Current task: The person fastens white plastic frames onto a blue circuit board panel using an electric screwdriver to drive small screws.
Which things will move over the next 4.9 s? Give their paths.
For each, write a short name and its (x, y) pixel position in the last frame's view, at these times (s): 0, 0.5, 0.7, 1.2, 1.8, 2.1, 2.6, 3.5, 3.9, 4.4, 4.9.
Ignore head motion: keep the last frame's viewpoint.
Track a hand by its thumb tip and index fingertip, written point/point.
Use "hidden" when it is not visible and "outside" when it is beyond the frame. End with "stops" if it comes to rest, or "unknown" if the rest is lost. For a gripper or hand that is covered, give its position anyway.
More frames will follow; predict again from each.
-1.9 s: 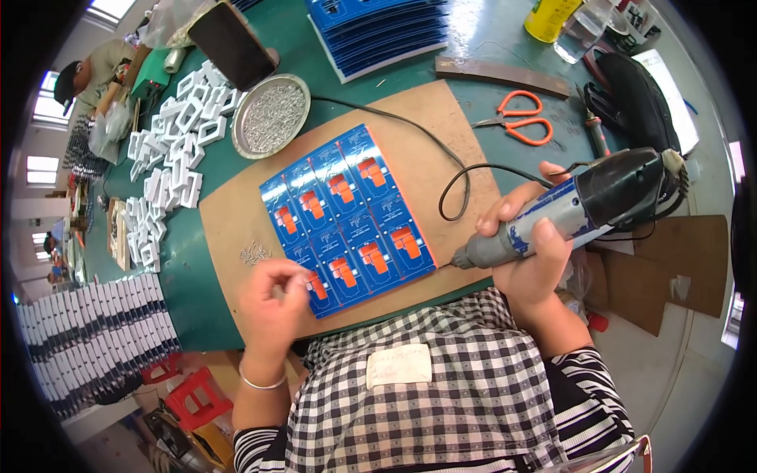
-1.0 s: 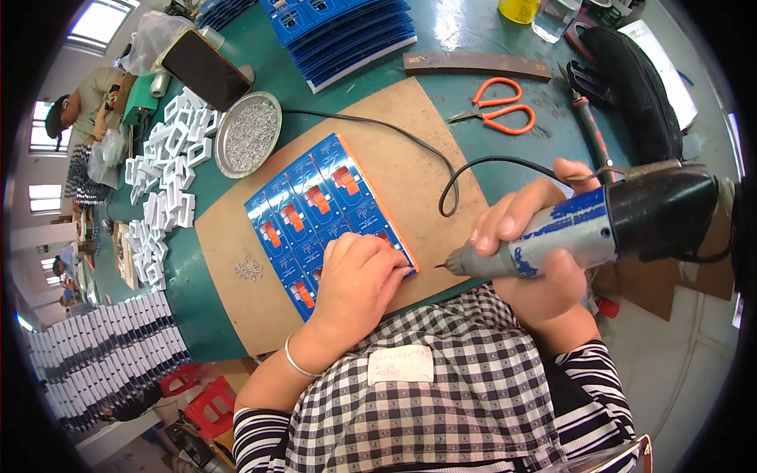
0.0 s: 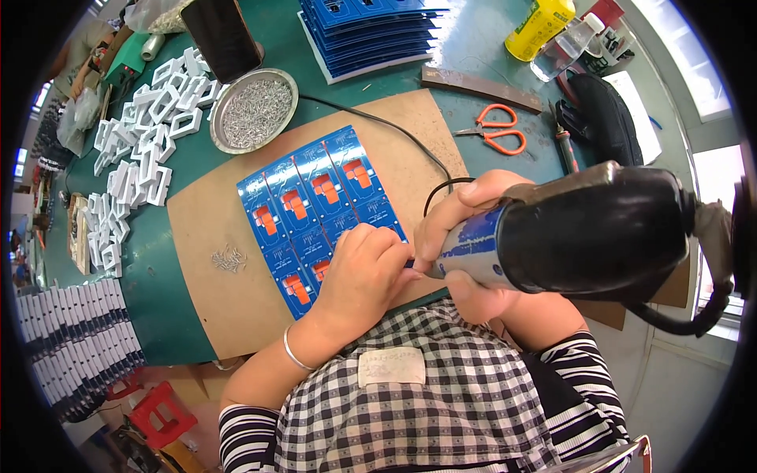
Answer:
blue, grey and black electric screwdriver: (550, 240) (524, 216) (525, 176) (542, 204) (570, 213) (573, 216) (550, 267) (488, 215) (535, 212) (535, 221) (545, 219)
left hand: (410, 273)/(407, 257) (420, 269)/(418, 248) (390, 271)/(389, 254) (248, 259)/(245, 253) (372, 282)/(375, 275) (373, 279)/(379, 271) (383, 278)/(382, 268) (397, 283)/(392, 227) (252, 265)/(244, 263) (247, 260)/(238, 262) (251, 276)/(252, 269)
right hand: (444, 282)/(460, 183) (524, 257)/(495, 139) (563, 165)/(525, 113) (574, 214)/(539, 128) (581, 241)/(554, 144) (578, 250)/(553, 147) (460, 323)/(484, 183) (465, 266)/(435, 152) (565, 224)/(536, 133) (541, 250)/(511, 147) (552, 257)/(519, 145)

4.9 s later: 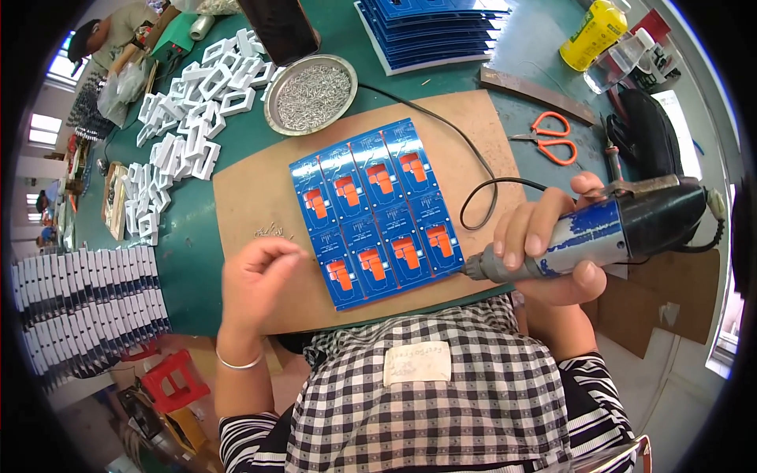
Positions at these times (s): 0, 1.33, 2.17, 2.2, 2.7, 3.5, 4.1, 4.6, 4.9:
blue, grey and black electric screwdriver: (595, 233) (595, 254) (561, 307) (561, 308) (555, 300) (537, 206) (571, 234) (591, 239) (597, 235)
left hand: (295, 257)/(297, 250) (413, 280)/(414, 272) (423, 278)/(421, 266) (424, 277)/(422, 266) (427, 280)/(423, 266) (439, 283)/(436, 246) (293, 237)/(292, 230) (312, 256)/(313, 254) (338, 281)/(345, 272)
right hand: (598, 271)/(577, 156) (569, 303)/(564, 176) (466, 346)/(498, 217) (458, 344)/(488, 222) (467, 339)/(498, 214) (539, 231)/(511, 134) (586, 264)/(563, 145) (591, 279)/(573, 149) (600, 274)/(580, 153)

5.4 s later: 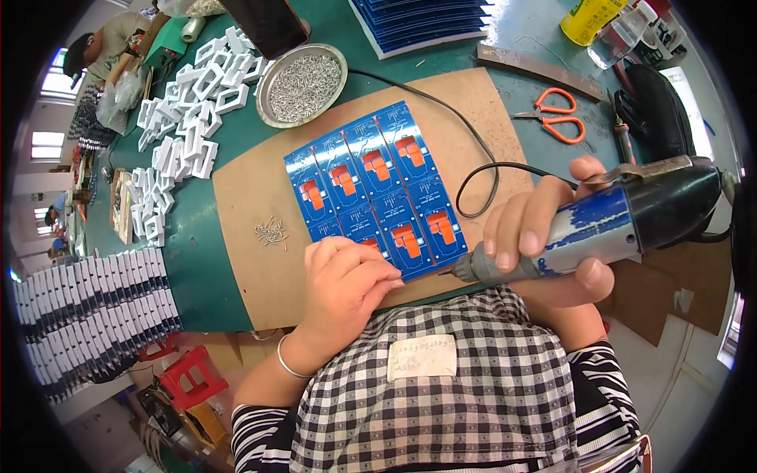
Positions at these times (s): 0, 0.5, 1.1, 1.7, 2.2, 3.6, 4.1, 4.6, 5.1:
blue, grey and black electric screwdriver: (600, 225) (580, 242) (521, 296) (481, 330) (500, 235) (574, 271) (556, 307) (495, 325) (403, 339)
left hand: (393, 282)/(391, 273) (399, 277)/(395, 271) (408, 275)/(401, 268) (406, 279)/(393, 240) (419, 270)/(402, 236) (388, 281)/(392, 274) (391, 277)/(393, 267) (400, 281)/(398, 271) (404, 292)/(393, 246)
right hand: (602, 272)/(573, 131) (559, 312)/(542, 140) (430, 341)/(418, 210) (378, 331)/(360, 274) (453, 263)/(472, 144) (549, 336)/(558, 170) (509, 307)/(531, 204) (439, 380)/(476, 209) (360, 350)/(367, 248)

